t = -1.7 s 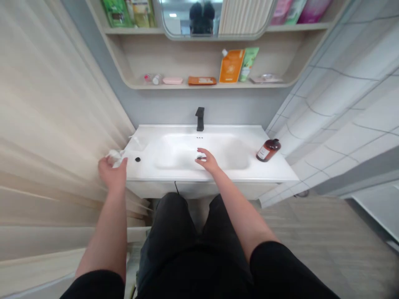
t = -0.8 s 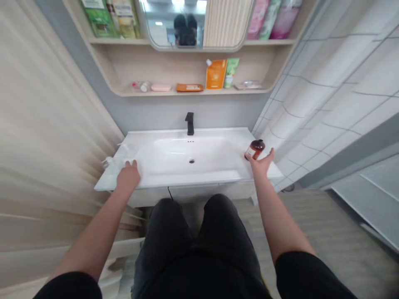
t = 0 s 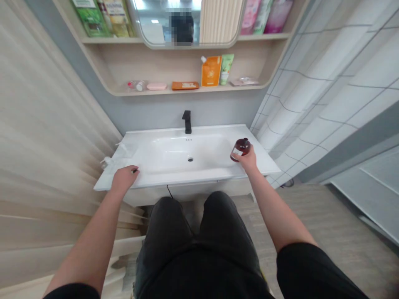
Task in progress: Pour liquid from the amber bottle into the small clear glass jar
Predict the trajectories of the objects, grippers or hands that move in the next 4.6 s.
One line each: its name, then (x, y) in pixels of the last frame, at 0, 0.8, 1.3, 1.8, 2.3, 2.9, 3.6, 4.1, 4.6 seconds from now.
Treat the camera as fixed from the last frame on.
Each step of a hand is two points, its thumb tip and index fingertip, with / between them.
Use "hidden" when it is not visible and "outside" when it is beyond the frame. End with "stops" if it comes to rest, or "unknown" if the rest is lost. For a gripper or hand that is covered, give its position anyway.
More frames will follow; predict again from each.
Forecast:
amber bottle with white label: (240, 149) (189, 178) (194, 186) (195, 189) (191, 187) (173, 179) (125, 167) stops
small black bottle cap: (135, 170) (185, 168) (192, 177) (193, 176) (187, 179) (163, 166) (117, 159) stops
small clear glass jar: (115, 165) (115, 165) (115, 165) (115, 165) (115, 165) (115, 165) hidden hidden (105, 138)
white pump dispenser top: (105, 162) (105, 162) (105, 162) (105, 162) (105, 162) (105, 162) (105, 162) (102, 159) (76, 141)
left hand: (139, 171)/(139, 169) (191, 169)/(190, 163) (198, 178)/(195, 171) (192, 179)/(191, 163) (192, 179)/(186, 163) (166, 167)/(164, 162) unknown
right hand: (232, 154)/(242, 146) (181, 189)/(186, 168) (185, 197)/(189, 175) (186, 198)/(190, 174) (184, 200)/(186, 173) (175, 191)/(181, 160) (201, 162)/(201, 160) (204, 162)/(203, 160) (200, 165)/(199, 159)

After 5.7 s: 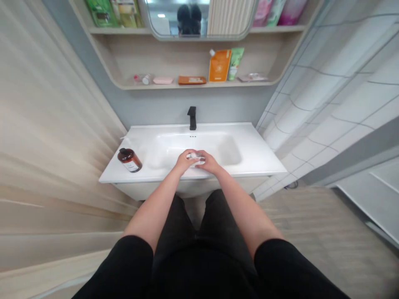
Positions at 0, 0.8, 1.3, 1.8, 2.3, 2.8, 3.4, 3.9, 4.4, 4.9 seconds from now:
small clear glass jar: (195, 161) (196, 161) (195, 161) (195, 162) (196, 159) (196, 158) (198, 156) (197, 156) (197, 157) (240, 155)
white pump dispenser top: (193, 156) (195, 155) (194, 155) (193, 155) (190, 151) (182, 148) (105, 175) hidden hidden hidden
left hand: (200, 160)/(196, 153) (197, 158)/(195, 152) (198, 160)/(194, 153) (198, 159)/(193, 153) (193, 153)/(192, 150) (188, 148)/(185, 144) (110, 172)/(103, 174) (121, 169)/(119, 170) (118, 168)/(107, 159) (140, 157)/(114, 152)
right hand: (195, 166)/(195, 154) (196, 165)/(197, 154) (196, 166)/(197, 155) (195, 166)/(197, 155) (195, 165)/(197, 155) (196, 164)/(198, 154) (198, 161)/(201, 152) (197, 161)/(201, 152) (197, 161)/(201, 153) (231, 156)/(240, 150)

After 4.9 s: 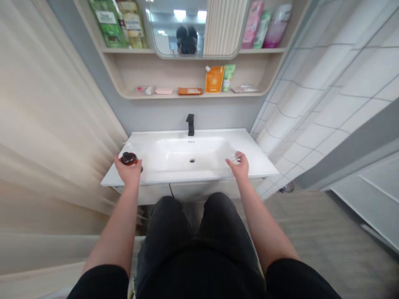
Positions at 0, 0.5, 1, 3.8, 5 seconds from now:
amber bottle with white label: (131, 162) (134, 161) (186, 161) (190, 166) (187, 163)
small black bottle cap: (126, 155) (129, 155) (185, 155) (136, 166) (137, 163)
small clear glass jar: (234, 159) (248, 157) stops
left hand: (141, 162)/(117, 157) (145, 162)/(125, 156) (194, 167)/(183, 156) (140, 166)/(137, 165) (193, 168)/(187, 160)
right hand: (226, 159)/(235, 154) (244, 155)/(263, 152) (183, 176)/(184, 156) (185, 174)/(187, 160) (183, 176)/(189, 153)

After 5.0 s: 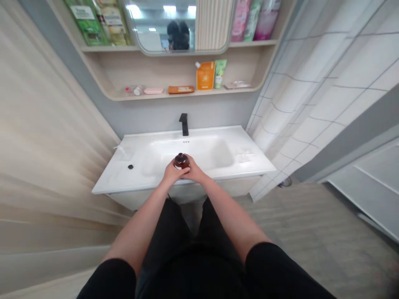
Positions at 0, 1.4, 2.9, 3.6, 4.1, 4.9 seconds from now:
amber bottle with white label: (181, 164) (159, 158) (167, 160) stops
small clear glass jar: (244, 156) (244, 156) (183, 161) stops
left hand: (188, 168)/(182, 160) (166, 160)/(158, 156) (172, 166)/(166, 155) (170, 167)/(169, 156) (169, 167)/(168, 155) (167, 166)/(169, 155)
right hand: (178, 177)/(183, 153) (237, 153)/(254, 148) (182, 169)/(183, 156) stops

